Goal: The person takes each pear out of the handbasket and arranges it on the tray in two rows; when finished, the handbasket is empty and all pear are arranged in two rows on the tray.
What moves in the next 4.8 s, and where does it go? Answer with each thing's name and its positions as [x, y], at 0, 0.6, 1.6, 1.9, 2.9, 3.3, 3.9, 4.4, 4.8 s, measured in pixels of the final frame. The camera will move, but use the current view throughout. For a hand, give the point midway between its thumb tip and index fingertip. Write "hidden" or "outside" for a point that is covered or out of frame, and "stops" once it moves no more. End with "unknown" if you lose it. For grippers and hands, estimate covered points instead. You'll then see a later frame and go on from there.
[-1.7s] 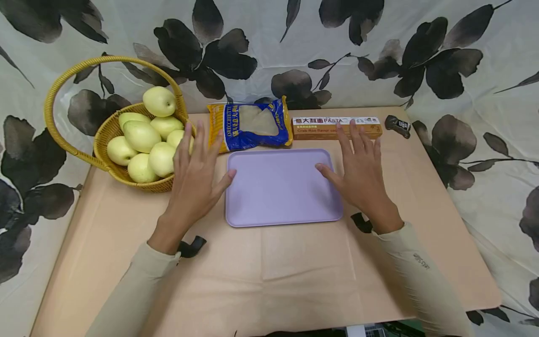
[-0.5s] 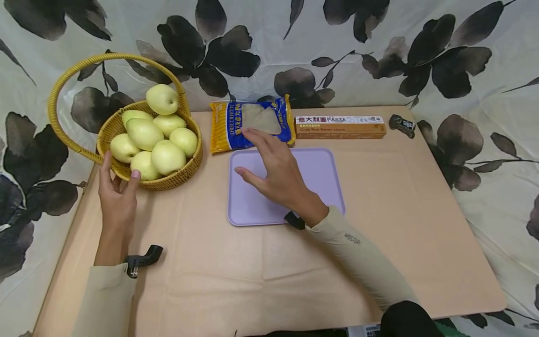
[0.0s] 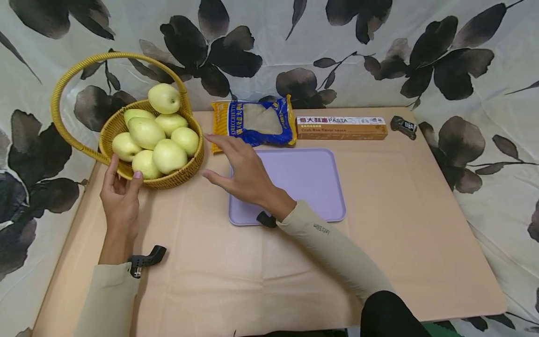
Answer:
pale green pear: [170, 156] [169, 156] [166, 155] [172, 149] [229, 151] [238, 156] [242, 157] [245, 157] [241, 154]
right hand: [200, 153] [164, 154] [158, 153] [163, 147] [223, 149] [231, 153] [234, 155] stops

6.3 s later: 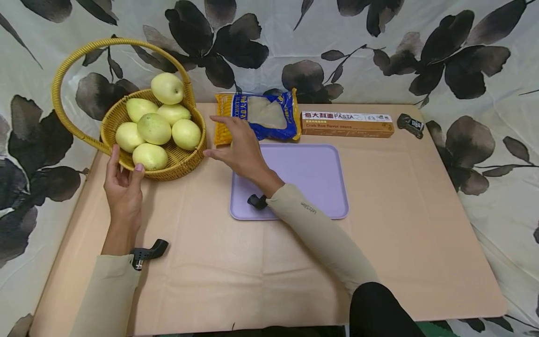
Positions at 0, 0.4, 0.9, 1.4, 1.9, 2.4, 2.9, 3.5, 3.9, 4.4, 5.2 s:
pale green pear: [186, 134] [186, 133] [184, 133] [183, 130] [191, 124] [238, 127] [273, 141] [272, 149] stops
pale green pear: [154, 128] [154, 128] [154, 128] [154, 128] [154, 128] [154, 128] [154, 128] [154, 128] [154, 128] [154, 128] [171, 142]
right hand: [204, 134] [176, 129] [173, 132] [174, 128] [184, 121] [236, 124] [272, 138] [271, 145] [266, 138] [197, 132] [164, 139]

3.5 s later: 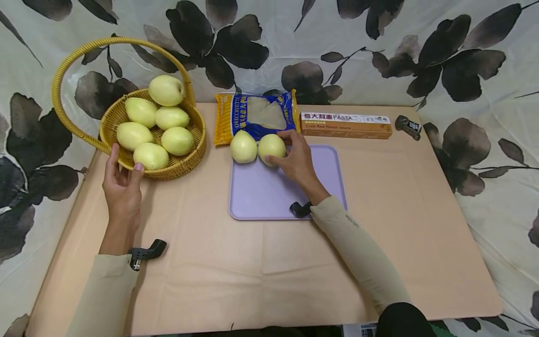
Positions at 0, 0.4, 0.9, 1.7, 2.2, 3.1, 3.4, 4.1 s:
pale green pear: [178, 141] [178, 141] [178, 141] [175, 141] [175, 141] [188, 134] [210, 129] [271, 137]
right hand: [271, 145] [266, 139] [198, 131] [163, 139] [166, 139] [181, 129] [207, 127] [272, 133]

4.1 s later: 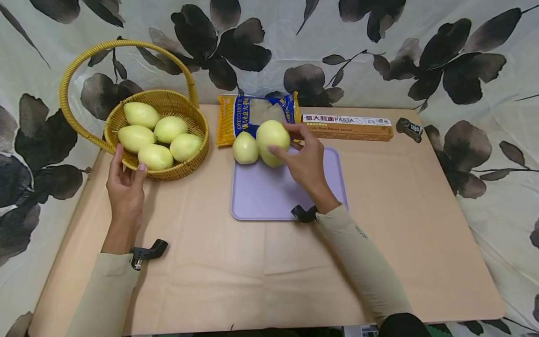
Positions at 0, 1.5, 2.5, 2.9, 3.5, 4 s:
pale green pear: [273, 138] [302, 153] stops
pale green pear: [186, 147] [186, 147] [186, 147] [185, 147] [182, 145] [192, 132]
right hand: [274, 134] [304, 149] [197, 138] [176, 141] [171, 141] [183, 128]

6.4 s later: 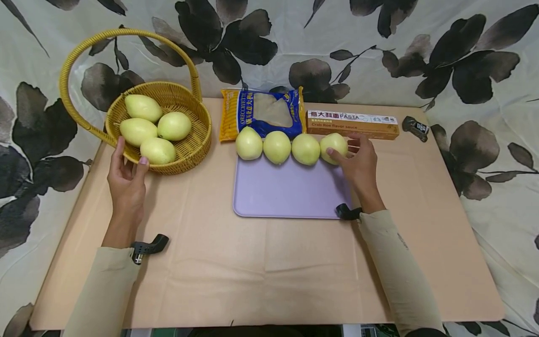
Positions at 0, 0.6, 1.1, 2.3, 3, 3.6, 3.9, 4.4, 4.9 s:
pale green pear: [174, 126] [174, 126] [174, 126] [170, 127] [167, 125] [190, 130] [212, 145] [244, 173] [247, 176]
right hand: [338, 141] [276, 118] [197, 120] [159, 122] [158, 120] [181, 127] [208, 144] [240, 173] [243, 177]

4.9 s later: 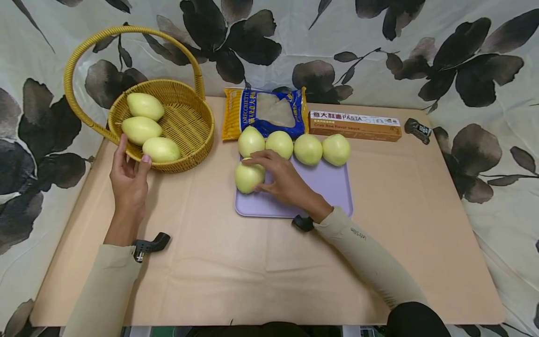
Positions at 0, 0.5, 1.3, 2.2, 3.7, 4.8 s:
pale green pear: [161, 150] [161, 150] [161, 150] [158, 146] [268, 162] [279, 175]
right hand: [246, 177] [240, 165] [156, 138] [148, 145] [266, 159] [274, 170]

